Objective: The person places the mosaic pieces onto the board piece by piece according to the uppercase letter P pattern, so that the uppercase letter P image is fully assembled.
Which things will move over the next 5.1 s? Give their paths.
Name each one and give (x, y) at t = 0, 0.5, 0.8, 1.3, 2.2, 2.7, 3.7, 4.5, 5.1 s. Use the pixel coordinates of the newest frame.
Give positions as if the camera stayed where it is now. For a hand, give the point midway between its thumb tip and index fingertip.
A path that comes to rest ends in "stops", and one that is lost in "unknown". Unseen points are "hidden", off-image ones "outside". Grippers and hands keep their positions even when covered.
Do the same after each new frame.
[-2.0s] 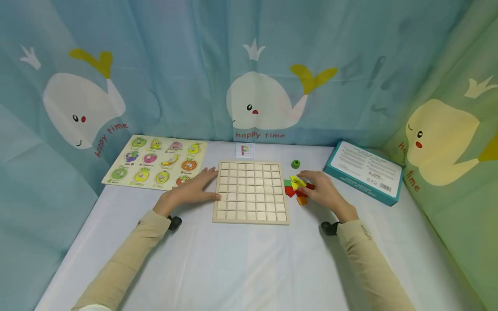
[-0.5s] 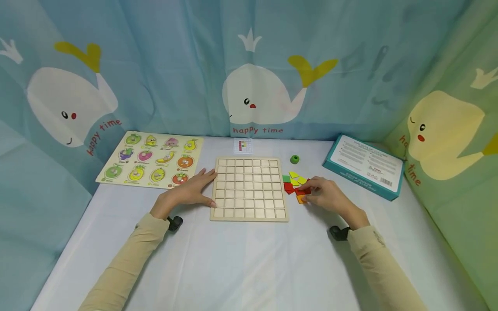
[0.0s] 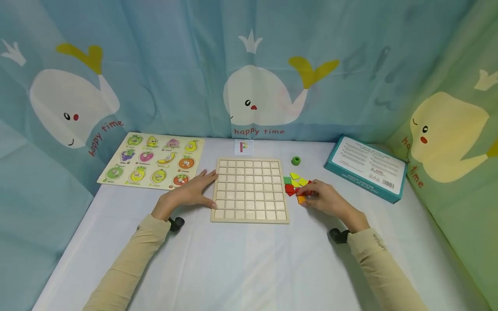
orange square mosaic tile: (301, 200) (300, 195) (300, 194) (296, 188) (262, 172) (252, 169) stops
right hand: (310, 200) (309, 195) (310, 195) (305, 188) (274, 171) (261, 169) (275, 171) (305, 178) (309, 187)

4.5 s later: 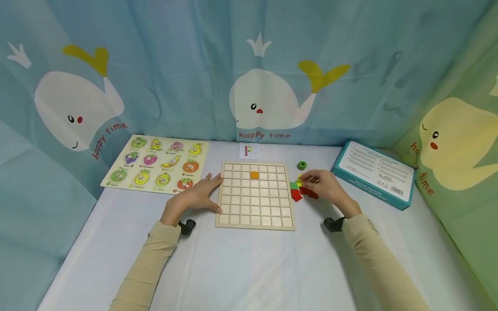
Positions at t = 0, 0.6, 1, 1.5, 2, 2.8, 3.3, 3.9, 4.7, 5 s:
red square mosaic tile: (303, 190) (304, 190) (304, 190) (292, 182) (273, 176) (250, 173) (246, 175) stops
right hand: (311, 183) (315, 192) (315, 191) (302, 181) (285, 176) (262, 172) (257, 174) (269, 174) (299, 186) (305, 192)

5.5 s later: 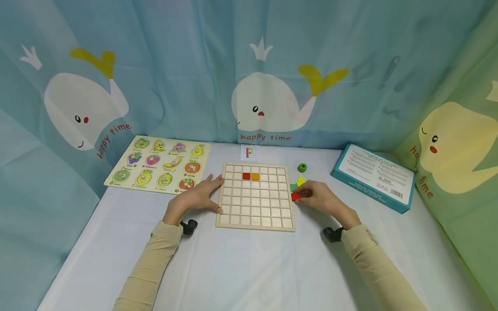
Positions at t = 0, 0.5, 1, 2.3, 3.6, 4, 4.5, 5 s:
red square mosaic tile: (296, 195) (289, 189) (276, 183) (246, 183) stops
right hand: (305, 197) (299, 191) (286, 185) (255, 184) (287, 191) (301, 195) (308, 200) (309, 201)

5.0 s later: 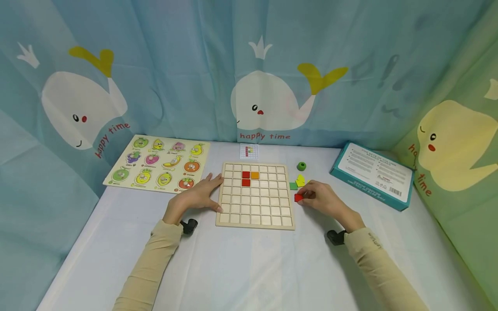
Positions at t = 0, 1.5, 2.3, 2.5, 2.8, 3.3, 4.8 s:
red square mosaic tile: (298, 198) (265, 183) (246, 190) stops
right hand: (309, 199) (275, 186) (255, 191) (255, 190) (259, 190) (281, 184) (331, 190)

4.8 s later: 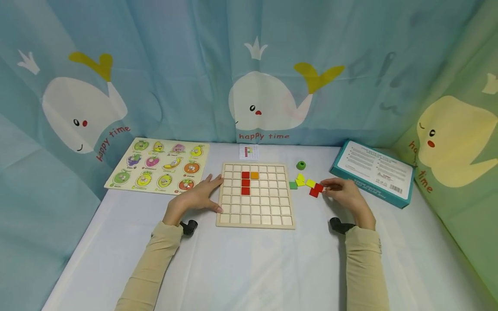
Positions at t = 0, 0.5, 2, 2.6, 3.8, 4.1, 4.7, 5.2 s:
red square mosaic tile: (319, 187) (319, 187) (293, 184) (275, 188) (245, 199) stops
right hand: (331, 188) (329, 189) (303, 185) (285, 189) (254, 200) (260, 198) (292, 192) (316, 191)

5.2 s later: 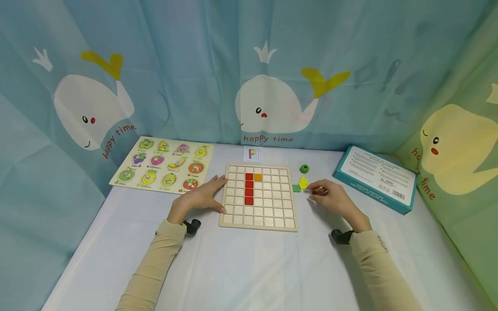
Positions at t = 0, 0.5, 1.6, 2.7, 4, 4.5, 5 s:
red square mosaic tile: hidden (316, 194) (304, 195) (267, 204) (249, 209) stops
right hand: (319, 194) (325, 196) (313, 198) (276, 207) (257, 211) (271, 204) (293, 192)

